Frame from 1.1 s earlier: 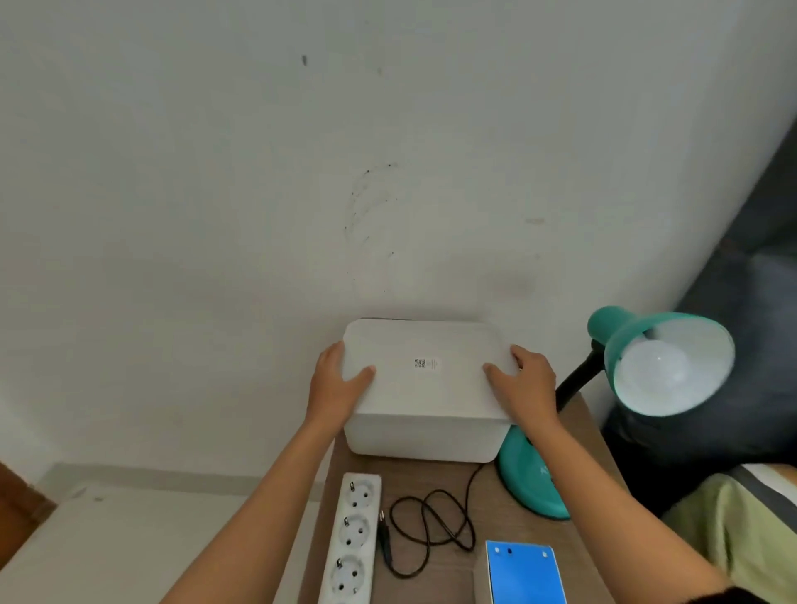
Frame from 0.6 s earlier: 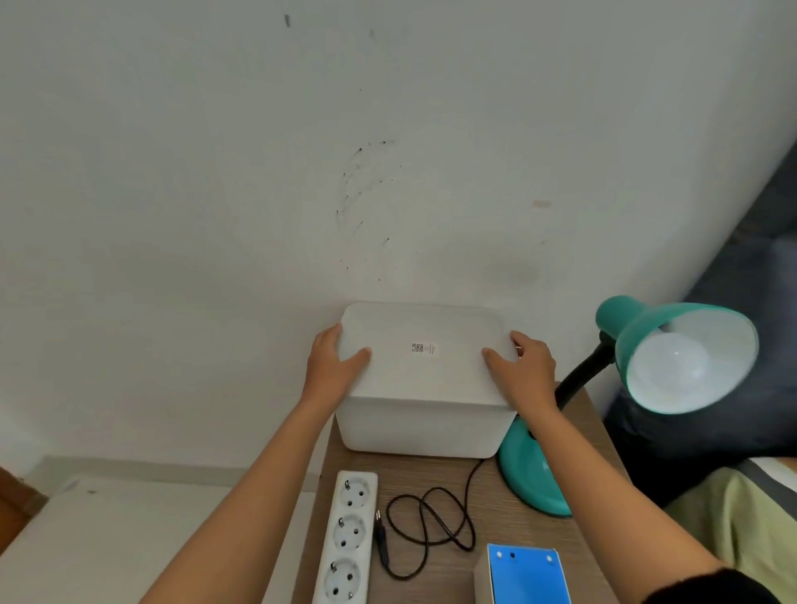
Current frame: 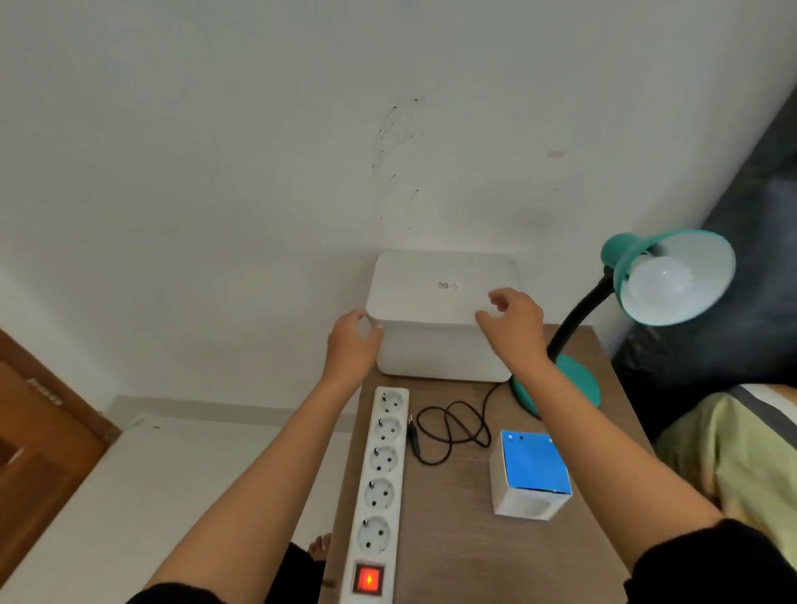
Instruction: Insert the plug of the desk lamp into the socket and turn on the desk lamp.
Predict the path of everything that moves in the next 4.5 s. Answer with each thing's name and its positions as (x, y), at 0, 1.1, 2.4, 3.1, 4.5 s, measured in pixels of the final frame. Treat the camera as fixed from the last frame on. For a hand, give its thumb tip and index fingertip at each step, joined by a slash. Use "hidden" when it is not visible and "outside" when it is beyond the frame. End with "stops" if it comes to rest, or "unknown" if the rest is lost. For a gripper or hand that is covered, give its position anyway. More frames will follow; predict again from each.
black lamp plug with cord: (412, 432) (403, 393) (393, 399) stops
left hand: (379, 327)/(366, 314) (407, 489)/(365, 431) (409, 488)/(364, 431) (537, 378)/(530, 359) (546, 392)/(542, 362)
right hand: (478, 312)/(487, 294) (408, 396)/(409, 385) (389, 402)/(390, 396) (579, 380)/(580, 366) (563, 391)/(591, 370)

